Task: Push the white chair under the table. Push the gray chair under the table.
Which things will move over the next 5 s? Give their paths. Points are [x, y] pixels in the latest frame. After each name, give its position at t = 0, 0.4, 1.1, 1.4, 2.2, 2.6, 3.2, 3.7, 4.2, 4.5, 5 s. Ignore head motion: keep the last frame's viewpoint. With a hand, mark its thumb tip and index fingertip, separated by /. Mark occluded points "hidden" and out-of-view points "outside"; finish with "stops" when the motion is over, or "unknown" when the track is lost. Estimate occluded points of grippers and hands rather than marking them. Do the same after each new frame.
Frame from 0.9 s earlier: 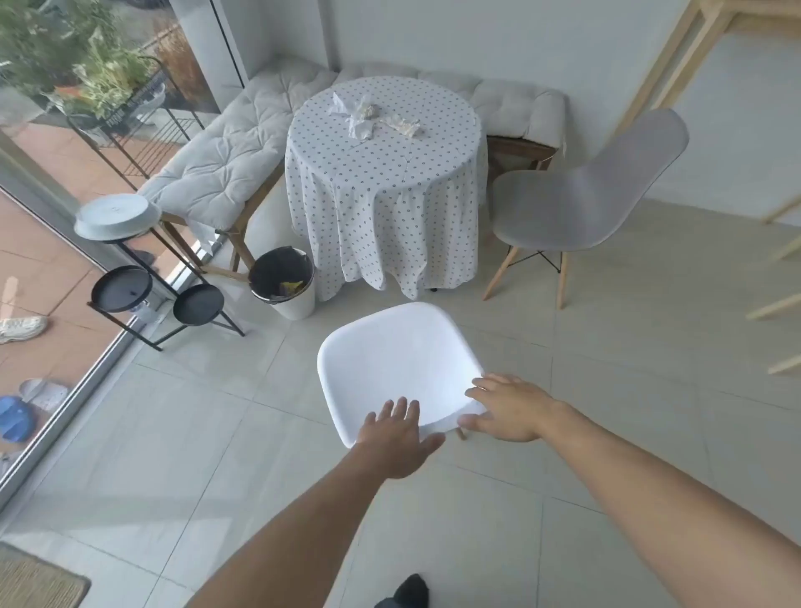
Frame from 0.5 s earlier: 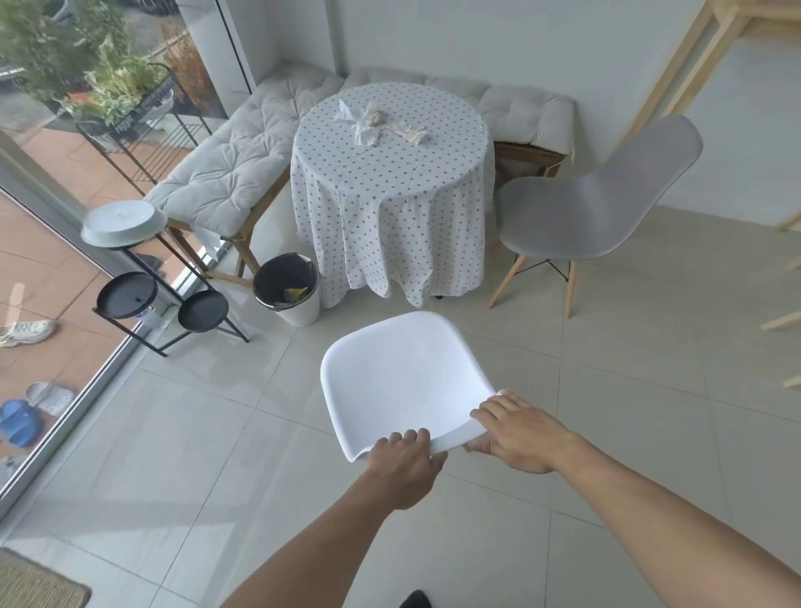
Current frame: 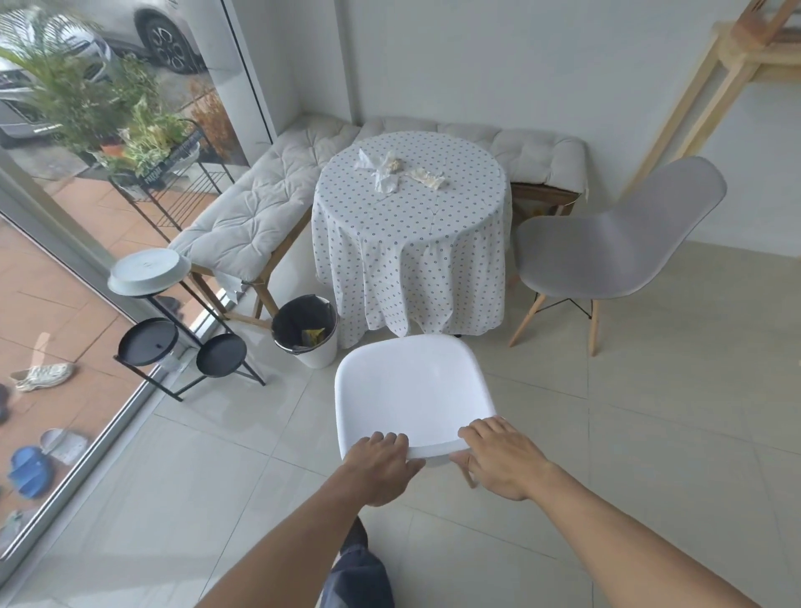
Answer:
white chair: [412, 397] [399, 341] [397, 292] [397, 292] [428, 299] stops
gray chair: [607, 247] [607, 247] [607, 247] [607, 247] [607, 247] [607, 247] [607, 247] [607, 247] [607, 247] [604, 235] [611, 220]
left hand: [417, 456]/[394, 457] [376, 368]/[360, 367] [363, 291]/[354, 294] [362, 293]/[358, 290] [527, 217]/[524, 196] [635, 175]/[618, 159] [627, 133]/[606, 125] [619, 143]/[590, 144] [679, 174]/[645, 181] [716, 174]/[688, 194] [714, 166]/[701, 186]
right hand: [456, 451]/[468, 439] [408, 369]/[423, 366] [390, 296]/[408, 297] [388, 294]/[407, 296] [578, 222]/[598, 218] [701, 171]/[709, 166] [670, 126]/[666, 122] [644, 126]/[624, 126] [687, 156]/[662, 159] [716, 165]/[692, 173] [709, 160]/[691, 165]

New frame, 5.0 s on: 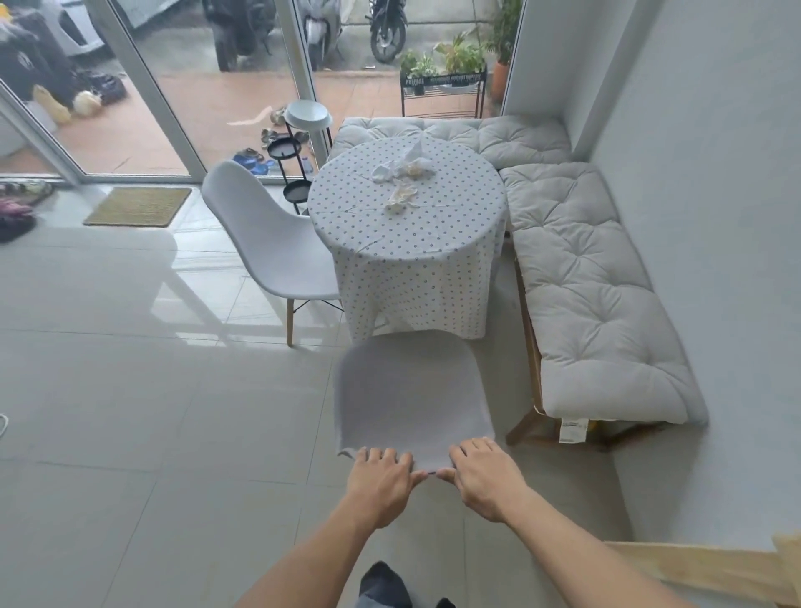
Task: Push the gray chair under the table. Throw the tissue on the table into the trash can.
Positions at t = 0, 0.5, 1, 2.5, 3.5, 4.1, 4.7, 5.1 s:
gray chair: [413, 401] [426, 349] [429, 312] [447, 279] [447, 279] [447, 279] [447, 279] hidden
crumpled white tissues: [403, 164] [403, 164] [403, 164] [403, 164] [408, 165] [416, 160] [397, 147] [334, 130]
crumpled stained tissues: [402, 197] [402, 197] [402, 197] [402, 197] [401, 196] [405, 170] [394, 162] [342, 139]
left hand: [420, 467]/[399, 462] [431, 382]/[410, 382] [436, 332]/[417, 335] [305, 165]/[304, 154] [377, 175]/[386, 177] [398, 148]/[400, 154] [373, 140]/[384, 144] [313, 125]/[319, 129]
right hand: [440, 466]/[460, 460] [449, 383]/[466, 384] [454, 332]/[467, 327] [344, 177]/[365, 166] [403, 199]/[402, 193] [404, 173]/[405, 168] [393, 164]/[396, 159] [341, 137]/[343, 134]

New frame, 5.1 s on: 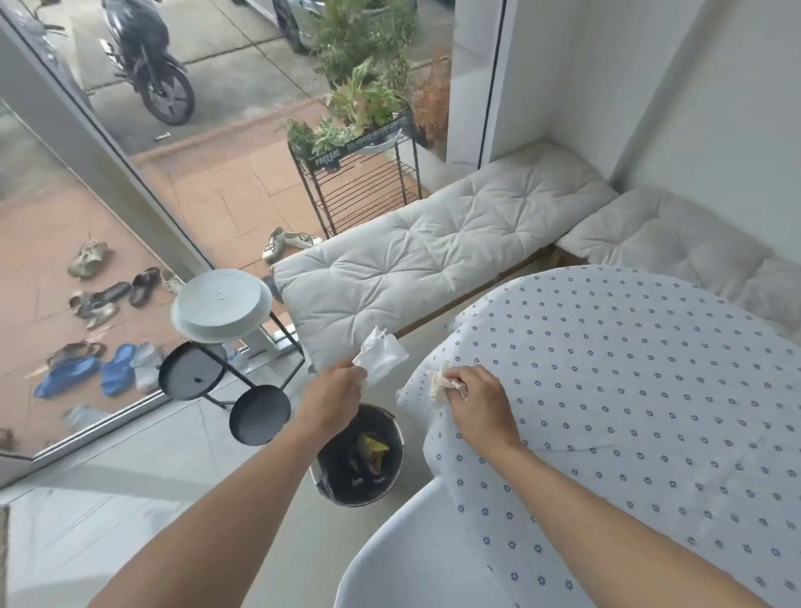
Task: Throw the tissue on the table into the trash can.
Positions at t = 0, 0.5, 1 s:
crumpled white tissues: [378, 356] [322, 426] [347, 439]
crumpled stained tissues: [444, 385] [348, 445] [355, 461]
left hand: [350, 384]/[363, 379] [306, 453]/[317, 444] [345, 469]/[345, 442]
right hand: [451, 389]/[446, 378] [364, 448]/[358, 442] [361, 474]/[368, 446]

